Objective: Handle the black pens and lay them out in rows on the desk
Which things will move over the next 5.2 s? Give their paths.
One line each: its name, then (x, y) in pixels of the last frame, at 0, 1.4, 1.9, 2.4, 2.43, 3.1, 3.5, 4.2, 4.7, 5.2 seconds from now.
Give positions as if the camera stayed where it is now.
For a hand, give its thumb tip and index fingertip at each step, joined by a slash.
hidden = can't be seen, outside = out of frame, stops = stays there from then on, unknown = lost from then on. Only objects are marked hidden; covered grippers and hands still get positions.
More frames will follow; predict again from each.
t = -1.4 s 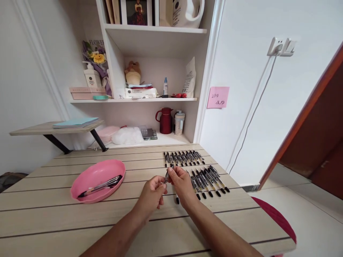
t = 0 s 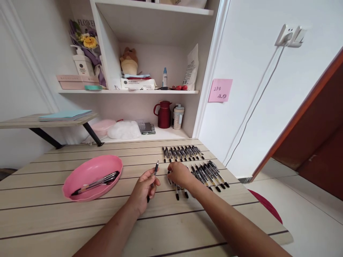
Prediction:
black pen: (153, 181) (158, 183) (158, 184) (159, 183) (158, 183) (159, 183) (158, 184) (163, 186) (168, 186) (168, 186)
left hand: (157, 177)/(158, 169) (163, 179)/(165, 178) (164, 179)/(165, 177) (164, 179)/(165, 178) (164, 179)/(165, 178) (163, 180)/(165, 178) (160, 182)/(162, 175) (165, 182)/(166, 177) (167, 179)/(167, 176) (168, 182)/(168, 176)
right hand: (171, 175)/(169, 172) (165, 165)/(167, 171) (164, 166)/(166, 171) (164, 166)/(165, 170) (164, 166)/(165, 170) (168, 161)/(167, 161) (173, 174)/(176, 173) (176, 191)/(173, 188) (176, 189)/(172, 185) (182, 191)/(185, 196)

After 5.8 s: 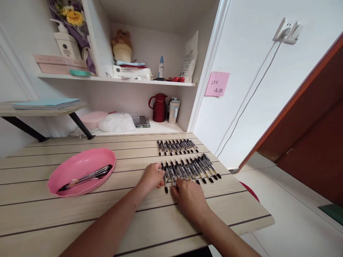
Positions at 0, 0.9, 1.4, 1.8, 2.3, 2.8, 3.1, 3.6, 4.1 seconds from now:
black pen: hidden hidden hidden hidden (160, 178) (164, 172) (159, 177) (144, 165) (144, 164)
pen cap: hidden hidden hidden hidden (166, 167) (172, 162) (174, 158) (156, 144) (153, 144)
left hand: (165, 173)/(163, 168) (150, 158)/(150, 154) unknown
right hand: (175, 186)/(178, 191) (190, 204)/(195, 214) (191, 208)/(193, 215) (190, 208)/(194, 217) (166, 163)/(166, 171) (175, 157)/(173, 162) (179, 150)/(174, 149) (154, 143)/(157, 144) (153, 146)/(154, 141)

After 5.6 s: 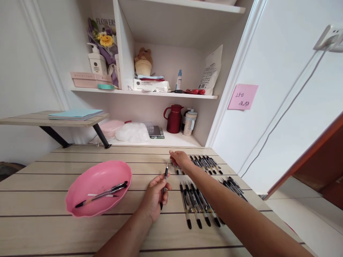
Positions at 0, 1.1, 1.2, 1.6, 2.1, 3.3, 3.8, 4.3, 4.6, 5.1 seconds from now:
black pen: (164, 186) (165, 191) (164, 192) (164, 189) (163, 190) (164, 190) (166, 173) (169, 163) stops
left hand: (167, 179)/(169, 175) (169, 181)/(170, 181) (169, 181)/(169, 181) (169, 181)/(170, 180) (167, 180)/(169, 177) (167, 182)/(169, 176) (168, 167)/(167, 167) (172, 159)/(168, 158) stops
right hand: (171, 153)/(171, 160) (168, 165)/(169, 171) (167, 166)/(169, 172) (168, 164)/(167, 166) (177, 166)/(178, 166) (181, 177)/(183, 179) (180, 215)/(180, 217) stops

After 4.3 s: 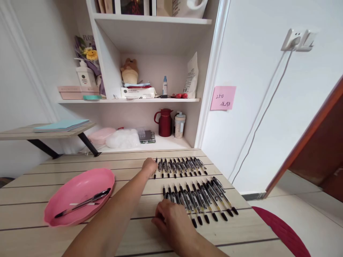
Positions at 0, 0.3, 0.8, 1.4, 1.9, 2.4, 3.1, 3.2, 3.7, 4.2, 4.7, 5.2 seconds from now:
black pen: hidden hidden hidden hidden (84, 205) (109, 175) (160, 213) (158, 224) (143, 210) (139, 200) stops
pen cap: hidden hidden hidden hidden (101, 197) (122, 166) (170, 191) (180, 181) (167, 177) (154, 162) (154, 162) (154, 165)
left hand: (158, 163)/(156, 163) (158, 163)/(156, 163) (159, 163)/(157, 163) (118, 171)/(121, 170) (90, 203)/(91, 205) (115, 181)/(115, 176) (169, 211)/(170, 215) (166, 213)/(171, 215) (150, 198)/(155, 194) (143, 189)/(147, 185) stops
right hand: (158, 221)/(158, 221) (158, 220)/(159, 220) (158, 219)/(159, 219) (159, 215)/(160, 218) (159, 214)/(161, 220) (157, 208)/(159, 215) (170, 187)/(168, 190) (179, 180)/(176, 180) (165, 175)/(165, 176) (154, 167)/(154, 164) (154, 166)/(155, 161) (154, 163)/(154, 161)

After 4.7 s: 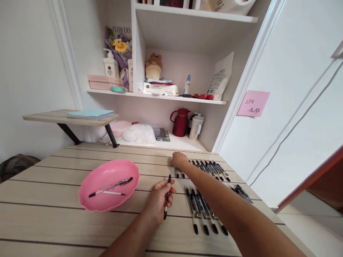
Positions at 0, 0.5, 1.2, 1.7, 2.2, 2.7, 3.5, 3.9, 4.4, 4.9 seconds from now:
black pen: (167, 196) (167, 195) (173, 204) (172, 206) (172, 206) (173, 205) (171, 201) (167, 197) stops
left hand: (173, 184)/(174, 182) (173, 185)/(175, 182) (181, 192)/(178, 194) (181, 190)/(180, 195) (181, 190)/(180, 195) (181, 191)/(179, 195) (176, 188)/(178, 191) (172, 184)/(173, 186) stops
right hand: (173, 164)/(173, 159) (174, 160)/(174, 158) (178, 176)/(182, 185) (180, 179)/(180, 185) (179, 178)/(180, 185) (180, 178)/(180, 185) (186, 171)/(186, 173) (180, 170)/(181, 173) (176, 169)/(177, 167) (175, 169)/(177, 166)

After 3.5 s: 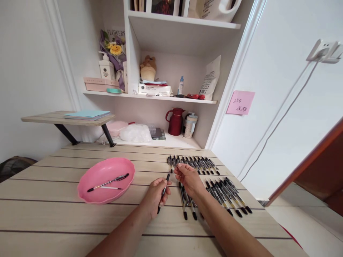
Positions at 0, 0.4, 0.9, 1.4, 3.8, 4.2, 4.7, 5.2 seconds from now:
black pen: (164, 192) (160, 189) (161, 190) (161, 190) (167, 163) stops
black pen: (109, 182) (109, 182) (109, 182) (109, 182) (111, 184) (146, 192) (187, 211) (174, 200)
pen cap: (123, 177) (123, 177) (123, 177) (123, 177) (123, 178) (159, 172) (195, 199) (195, 176)
left hand: (168, 181)/(170, 183) (164, 178)/(166, 179) (164, 178)/(166, 179) (164, 178)/(166, 179) (113, 185)/(114, 184) (150, 189)/(151, 183) (189, 211)/(187, 215) (181, 194)/(182, 191)
right hand: (177, 165)/(178, 167) (173, 165)/(174, 169) (170, 165)/(171, 164) (169, 165)/(171, 162) (175, 229)/(178, 235) (182, 224)/(181, 228) (190, 198)/(190, 205) (192, 174)/(190, 177)

